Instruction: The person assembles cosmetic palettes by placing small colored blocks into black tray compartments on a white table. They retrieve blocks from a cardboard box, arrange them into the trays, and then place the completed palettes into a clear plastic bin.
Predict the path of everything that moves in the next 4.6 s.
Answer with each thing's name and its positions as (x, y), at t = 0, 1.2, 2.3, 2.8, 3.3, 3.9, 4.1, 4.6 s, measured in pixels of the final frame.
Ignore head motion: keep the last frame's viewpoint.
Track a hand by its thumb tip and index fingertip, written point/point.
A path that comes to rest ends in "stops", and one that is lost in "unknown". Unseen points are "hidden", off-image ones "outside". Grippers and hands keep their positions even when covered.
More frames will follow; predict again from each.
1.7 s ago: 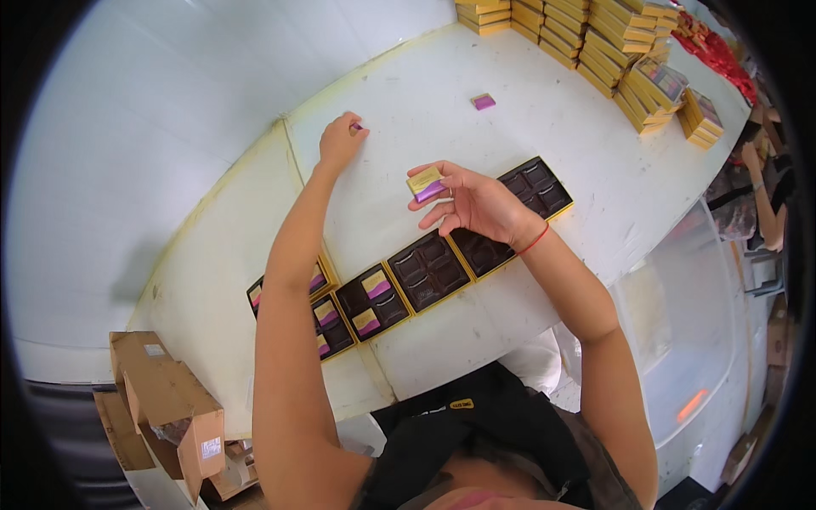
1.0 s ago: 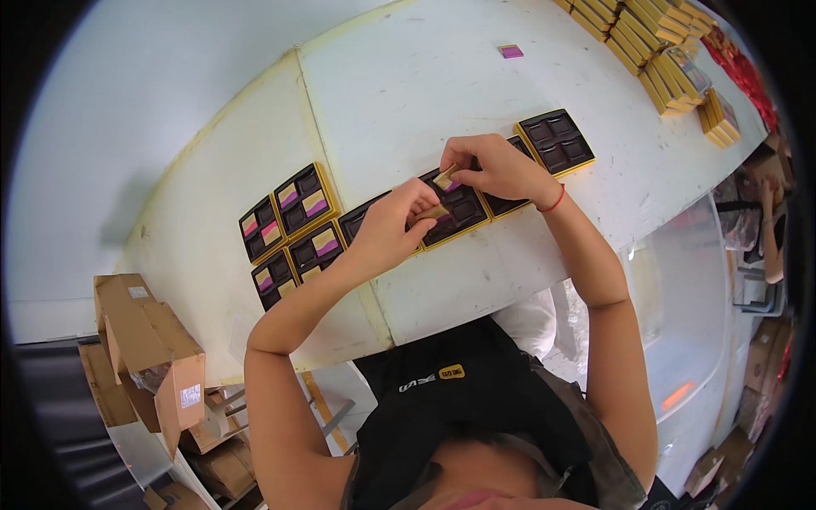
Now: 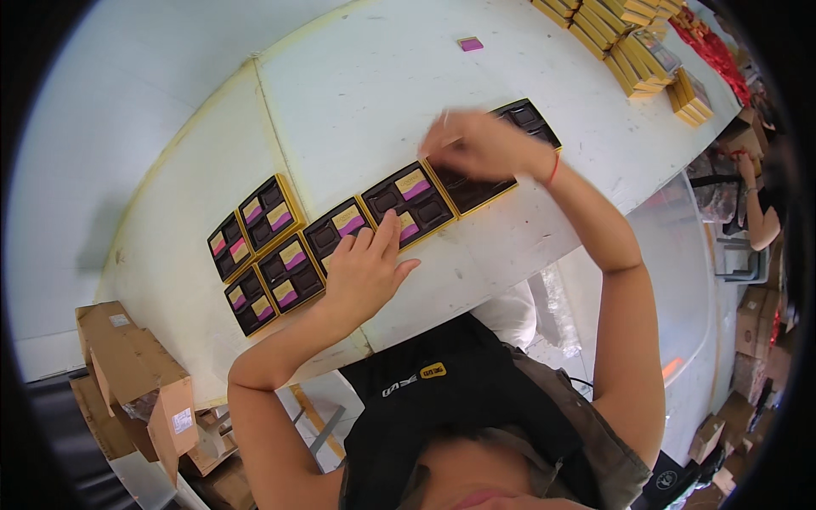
purple and gold block: (471, 43) hidden (297, 437) (280, 417) (115, 363) (287, 113) (488, 132) (487, 161)
small bunch of purple and gold blocks: hidden hidden hidden hidden (68, 354) (199, 231) (411, 245) hidden
left hand: (403, 257)/(402, 221) (101, 395)/(101, 392) (126, 327)/(129, 329) (125, 340)/(129, 341) (58, 334)/(57, 320) (200, 183)/(205, 159) (407, 195)/(405, 194) (470, 189)/(461, 191)
right hand: (439, 141)/(431, 142) (270, 116)/(289, 112) (310, 405)/(317, 416) (296, 386)/(300, 398) (126, 340)/(130, 325) (330, 128)/(339, 134) (499, 142)/(499, 140) (475, 179)/(478, 185)

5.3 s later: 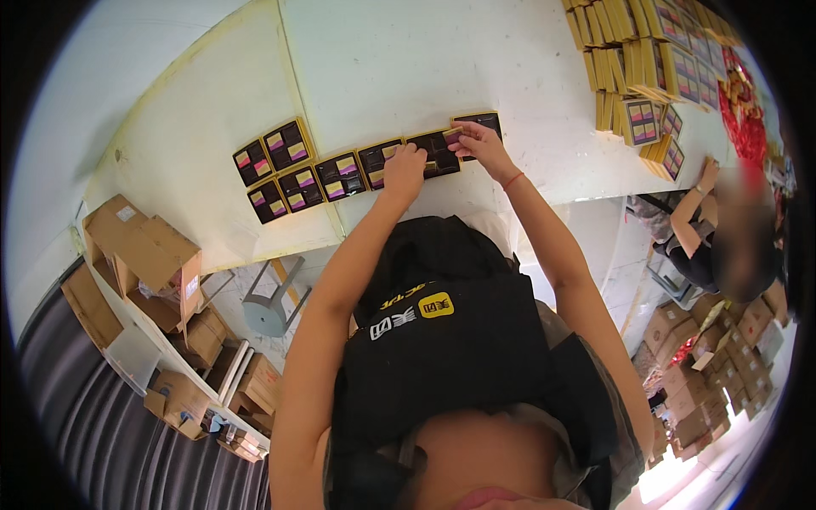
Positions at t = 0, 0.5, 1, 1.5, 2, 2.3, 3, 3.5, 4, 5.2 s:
purple and gold block: (453, 133) (451, 138) (436, 158) (442, 145) (442, 148) (442, 149) (443, 152) hidden hidden hidden
small bunch of purple and gold blocks: hidden hidden hidden hidden (403, 177) (409, 164) (456, 165) (470, 157) (474, 146) hidden
purple and gold block: hidden hidden hidden hidden (419, 171) (453, 160) (497, 136) (493, 130) (488, 126) hidden
left hand: (422, 164)/(419, 162) (420, 184)/(425, 160) (420, 186)/(425, 163) (420, 188)/(425, 165) (402, 165)/(413, 133) (418, 149)/(426, 132) (459, 173)/(455, 166) (466, 163)/(467, 155) (472, 148)/(468, 143) (357, 221)/(363, 220)
right hand: (458, 136)/(452, 130) (454, 146)/(451, 137) (441, 157)/(439, 148) (446, 143)/(446, 140) (437, 167)/(426, 160) (468, 160)/(466, 161) (504, 138)/(503, 133) (500, 130)/(499, 127) (495, 128)/(493, 123) (447, 123)/(440, 113)

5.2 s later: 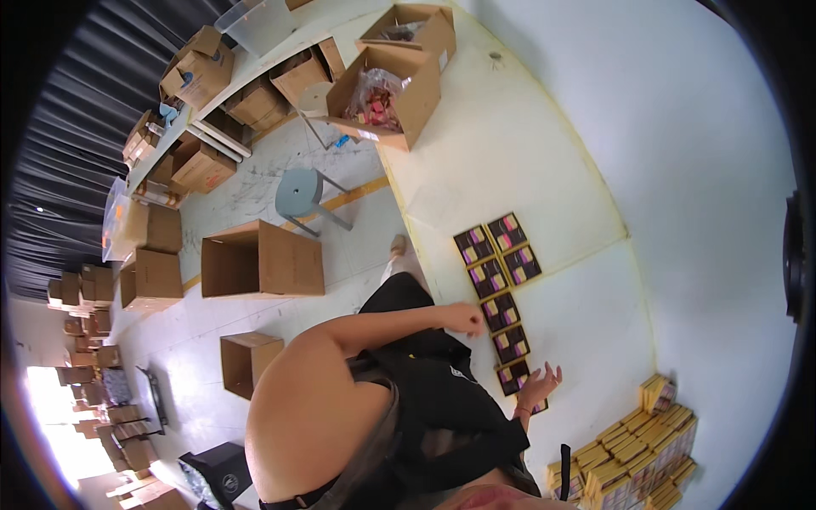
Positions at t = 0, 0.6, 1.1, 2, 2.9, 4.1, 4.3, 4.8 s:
handful of pink and gold blocks: hidden hidden hidden (373, 127) (376, 129) (380, 109) (415, 179) (455, 214)
handful of pink and gold blocks: hidden hidden hidden (383, 131) (381, 139) (410, 128) (437, 219) (453, 280)
left hand: (480, 338)/(477, 340) (347, 233)/(354, 227) (335, 124)/(339, 124) (377, 136)/(376, 132) (374, 149)/(384, 137) (386, 111)/(403, 112) (426, 179)/(430, 181) (466, 210)/(463, 211)
right hand: (539, 374)/(544, 366) (400, 175)/(400, 166) (365, 120)/(364, 123) (389, 145)/(397, 138) (381, 152)/(387, 143) (429, 135)/(416, 133) (450, 228)/(444, 225) (462, 299)/(465, 295)

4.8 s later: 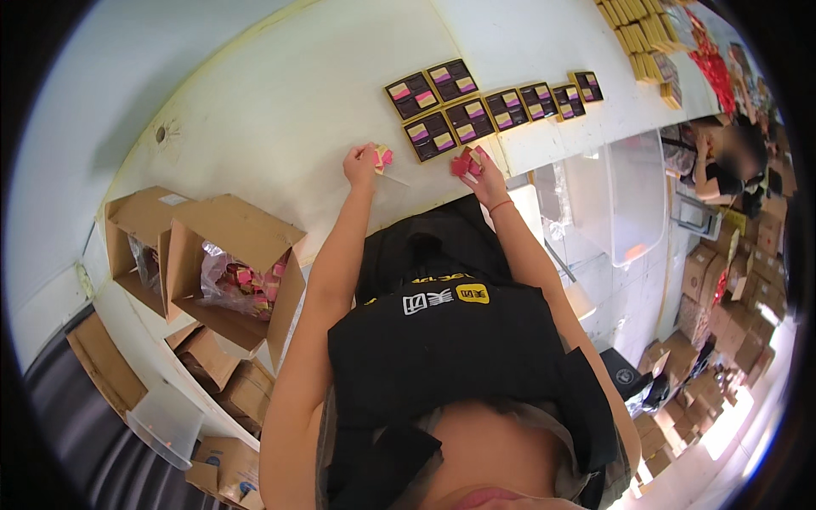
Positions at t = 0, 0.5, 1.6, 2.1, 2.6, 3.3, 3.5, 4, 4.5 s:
pink and gold block: hidden (498, 144) (478, 103) (475, 117) (477, 115) (432, 118) (433, 123) (433, 129) (438, 131)
pink and gold block: hidden hidden (386, 139) (411, 141) (423, 143) (417, 146) (415, 150) (424, 156) (429, 158)
left hand: (371, 144)/(370, 148) (358, 137)/(360, 139) (392, 150)/(387, 146) (413, 152)/(401, 150) (421, 150)/(413, 146) (412, 148)/(405, 147) (420, 153)/(412, 152) (427, 161)/(420, 156) (419, 159)/(413, 158)
right hand: (482, 153)/(473, 149) (500, 148)/(492, 143) (481, 107)/(476, 102) (482, 121)/(475, 112) (482, 123)/(474, 115) (437, 122)/(433, 121) (438, 127)/(433, 127) (441, 132)/(434, 130) (457, 150)/(448, 140)

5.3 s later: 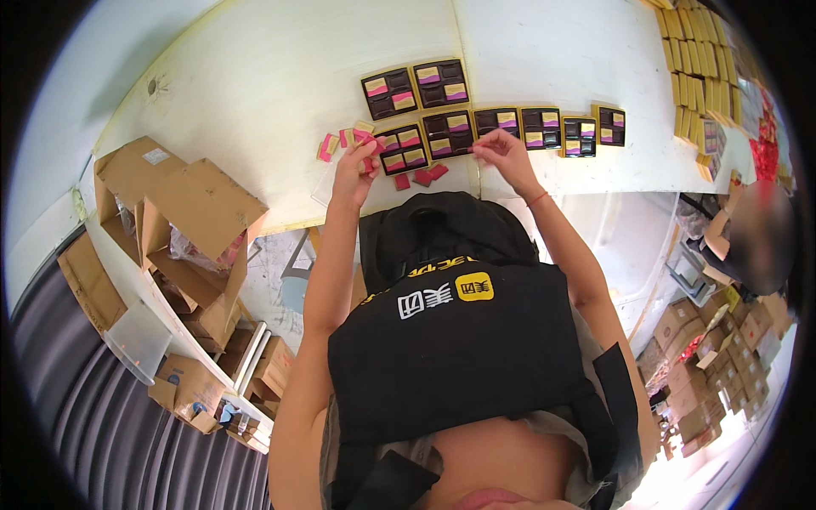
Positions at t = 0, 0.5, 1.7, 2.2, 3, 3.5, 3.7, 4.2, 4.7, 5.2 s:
handful of pink and gold blocks: (343, 142) (343, 142) (343, 142) (343, 142) (343, 142) (343, 142) (343, 142) (340, 138) (301, 180) (328, 159)
pink and gold block: (481, 153) (477, 115) (451, 76) stops
pink and gold block: (371, 161) (415, 138) (425, 96) (440, 91) (434, 103) stops
left hand: (370, 142)/(368, 143) (424, 116)/(417, 125) (418, 86)/(411, 92) (384, 108)/(374, 109) (342, 146)/(317, 146) (337, 143)/(328, 141) (337, 139)/(328, 132) (352, 138)/(338, 133) (302, 166)/(306, 160) (342, 160)/(329, 151)
right hand: (478, 151)/(478, 149) (477, 115)/(469, 98) (460, 74)/(455, 73) (445, 95)/(437, 88) (449, 105)/(442, 92) (450, 107)/(441, 93) (444, 106)/(444, 82) (382, 132)/(377, 124) (359, 131)/(362, 123) (364, 145)/(363, 137)

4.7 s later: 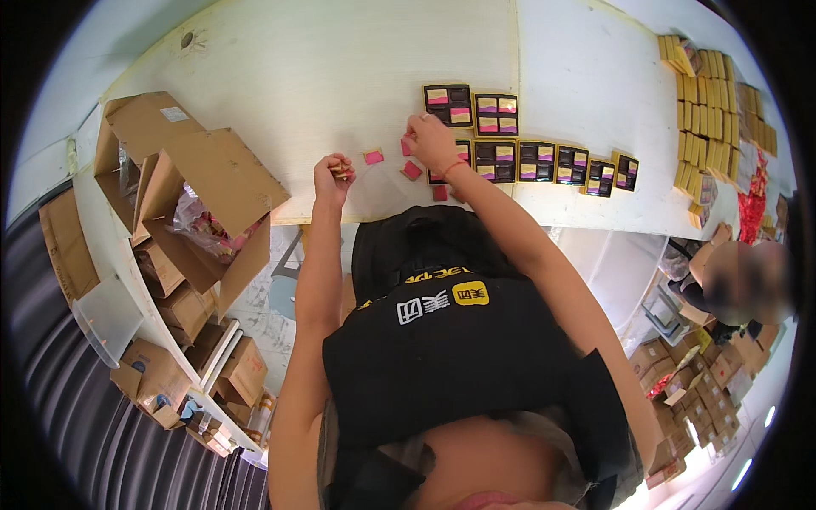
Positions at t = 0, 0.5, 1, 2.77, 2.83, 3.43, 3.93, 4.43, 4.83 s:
handful of pink and gold blocks: (340, 171) (373, 155) (390, 173) (487, 157) (490, 157) (502, 165) (514, 173) (548, 182) (548, 195)
pink and gold block: (409, 138) (430, 142) (455, 149) (500, 169) (501, 171) (503, 176) (509, 176) hidden hidden
left hand: (339, 157)/(343, 153) (380, 160)/(368, 148) (396, 152)/(386, 163) (474, 155)/(473, 149) (477, 154)/(476, 147) (478, 188)/(482, 155) (490, 158)/(493, 152) (518, 163)/(527, 159) (526, 184)/(529, 173)
right hand: (409, 135)/(414, 128) (406, 150)/(407, 141) (457, 154)/(462, 153) (505, 170)/(502, 168) (505, 171)/(503, 169) (507, 187)/(502, 172) (533, 177)/(529, 164) (560, 178)/(556, 165) (562, 180)/(555, 175)

